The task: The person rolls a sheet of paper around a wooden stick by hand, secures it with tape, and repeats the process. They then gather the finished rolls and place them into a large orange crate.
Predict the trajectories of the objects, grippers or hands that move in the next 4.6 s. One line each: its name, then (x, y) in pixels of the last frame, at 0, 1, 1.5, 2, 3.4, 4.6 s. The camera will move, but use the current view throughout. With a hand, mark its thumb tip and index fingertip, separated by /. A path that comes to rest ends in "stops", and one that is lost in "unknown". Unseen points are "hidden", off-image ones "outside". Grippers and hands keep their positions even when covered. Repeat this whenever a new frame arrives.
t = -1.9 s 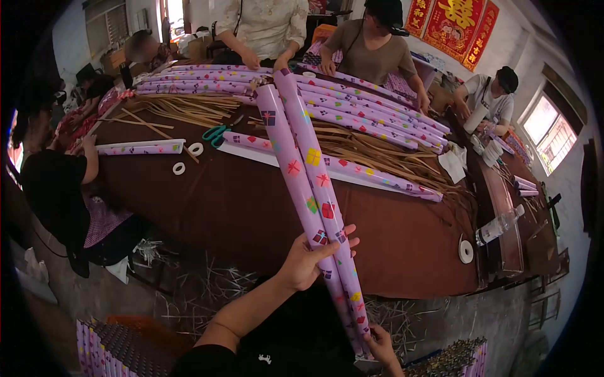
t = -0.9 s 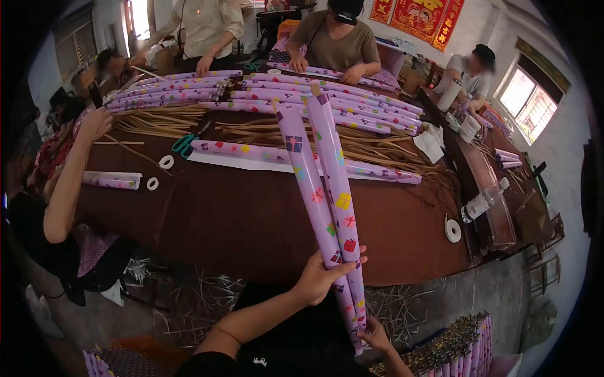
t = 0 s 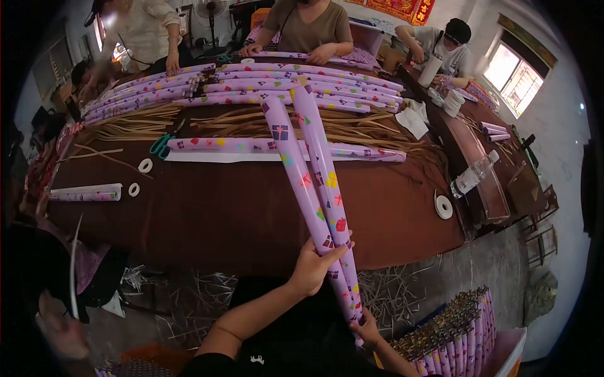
pair of finished purple paper rolls: (329, 231) (365, 217) (414, 220) (469, 311) (485, 346) (497, 328)
left hand: (343, 248)/(340, 228) (384, 234)/(386, 217) (391, 221)/(395, 195) (355, 224)/(362, 217) (354, 232)/(361, 232) (358, 228)/(361, 226)
right hand: (347, 324)/(351, 310) (356, 335)/(355, 320) (387, 327)/(382, 307) (457, 311)/(451, 301) (487, 338)/(489, 341) (500, 312)/(500, 313)

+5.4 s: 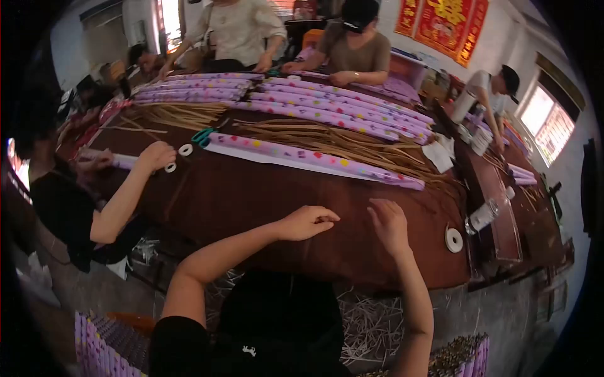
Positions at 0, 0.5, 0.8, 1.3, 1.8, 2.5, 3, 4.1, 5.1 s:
partly rolled purple patterned paper tube: (319, 161) (316, 165) (320, 157) (307, 157) (330, 158) (311, 195) (307, 200) (306, 194) (304, 196)
left hand: (331, 225)/(337, 220) (302, 171)/(298, 167) (293, 150)/(285, 149) (305, 116)/(298, 114) (273, 170)/(287, 150) (300, 195)/(314, 178) (295, 197)/(310, 182) stops
right hand: (374, 209)/(373, 200) (324, 163)/(324, 149) (311, 157)/(310, 142) (284, 139)/(295, 137) (362, 185)/(368, 178) (331, 205)/(339, 185) (330, 205)/(337, 193) (323, 210)/(332, 196) (323, 210)/(333, 197)

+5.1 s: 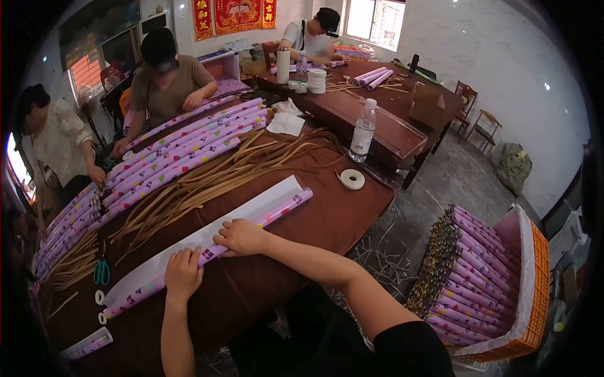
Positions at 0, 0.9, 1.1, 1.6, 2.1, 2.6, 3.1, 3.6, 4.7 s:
partly rolled purple patterned paper tube: (208, 251) (207, 251) (207, 251) (208, 250) (207, 252) (206, 252) (194, 260) (192, 259) (237, 286)
left hand: (198, 267)/(199, 248) (199, 267)/(199, 249) (199, 268)/(198, 249) (200, 268)/(199, 248) (199, 268)/(199, 249) (199, 267)/(199, 249) (198, 266)/(197, 251) (200, 265)/(199, 249) (246, 297)/(236, 279)
right hand: (225, 257)/(222, 241) (225, 256)/(221, 240) (226, 256)/(222, 241) (226, 256)/(223, 241) (225, 257)/(223, 241) (226, 256)/(222, 241) (224, 256)/(217, 240) (225, 257)/(216, 241) (267, 282)/(258, 268)

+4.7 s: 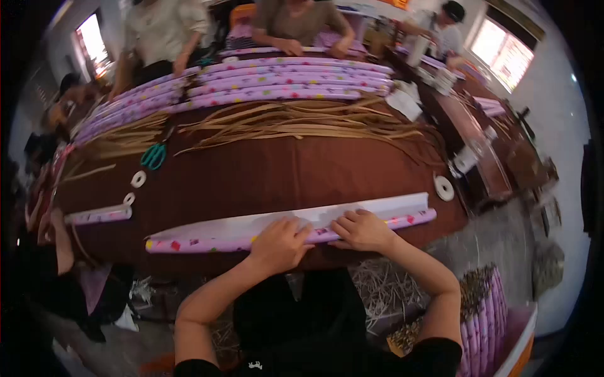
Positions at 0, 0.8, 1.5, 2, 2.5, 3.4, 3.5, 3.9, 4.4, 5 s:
partly rolled purple patterned paper tube: (310, 233) (313, 235) (331, 230) (340, 227) (283, 236) stops
white tape roll: (444, 188) (444, 188) (444, 188) (441, 184) (401, 150) (232, 217) (234, 229) (234, 234) (241, 232) (248, 226)
left hand: (310, 247)/(311, 225) (267, 255)/(259, 237) (271, 248)/(265, 230) (269, 243)/(261, 227) (271, 247)/(260, 232) (215, 225)/(219, 220) (217, 229)/(222, 227) (205, 243)/(206, 240) (181, 240)/(178, 231) (177, 239)/(168, 228)
right hand: (334, 243)/(336, 225) (364, 238)/(358, 221) (360, 237)/(354, 221) (431, 183)/(444, 186) (404, 161)/(405, 165) (248, 207)/(249, 219) (245, 225)/(248, 228) (242, 242)/(233, 227) (244, 241)/(227, 230) (243, 237)/(234, 238)

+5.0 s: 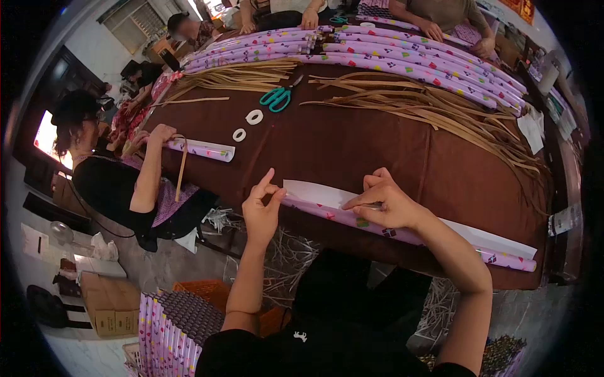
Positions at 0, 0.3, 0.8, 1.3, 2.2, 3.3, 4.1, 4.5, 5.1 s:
partly rolled purple patterned paper tube: (404, 229) (404, 229) (404, 226) (407, 226) (406, 225) (403, 228) (417, 234) (419, 234) (414, 234)
white tape roll: (368, 205) (367, 199) (364, 191) (364, 187) (368, 187) (452, 198) (468, 225) stops
left hand: (283, 190)/(277, 176) (288, 187)/(281, 166) (290, 180)/(281, 163) (292, 178)/(282, 162) (287, 180)/(274, 161) (340, 211)/(336, 194) (338, 212)/(335, 194) (341, 214)/(338, 196) (446, 243)/(442, 233)
right hand: (358, 213)/(348, 211) (357, 215)/(348, 211) (354, 211)/(347, 197) (353, 209)/(347, 196) (352, 208)/(348, 196) (432, 201)/(442, 189) (454, 225)/(471, 211) stops

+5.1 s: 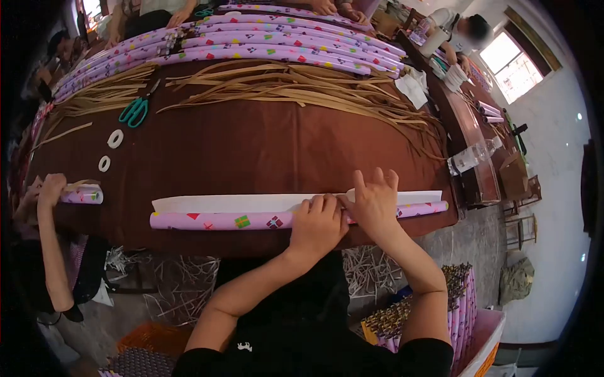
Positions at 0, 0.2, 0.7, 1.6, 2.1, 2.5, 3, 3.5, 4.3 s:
partly rolled purple patterned paper tube: (304, 216) (318, 215) (328, 215) (314, 219) (308, 221) (314, 223) (328, 223) (328, 222) (319, 217)
white tape roll: (357, 195) (396, 190) (438, 197) hidden hidden hidden (444, 204) hidden hidden
left hand: (341, 215)/(333, 208) (341, 216)/(333, 203) (339, 217)/(332, 199) (329, 220)/(320, 203) (365, 226)/(356, 211) (386, 221)/(381, 206) (385, 219)/(381, 203) (385, 220)/(381, 204) (419, 185)/(411, 184)
right hand: (342, 194)/(358, 177) (371, 189)/(390, 174) (416, 199)/(433, 191) (404, 197)/(424, 180) (389, 198)/(409, 180) (400, 201)/(414, 187) (423, 200)/(440, 191) (419, 197)/(438, 183) (426, 199)/(440, 187)

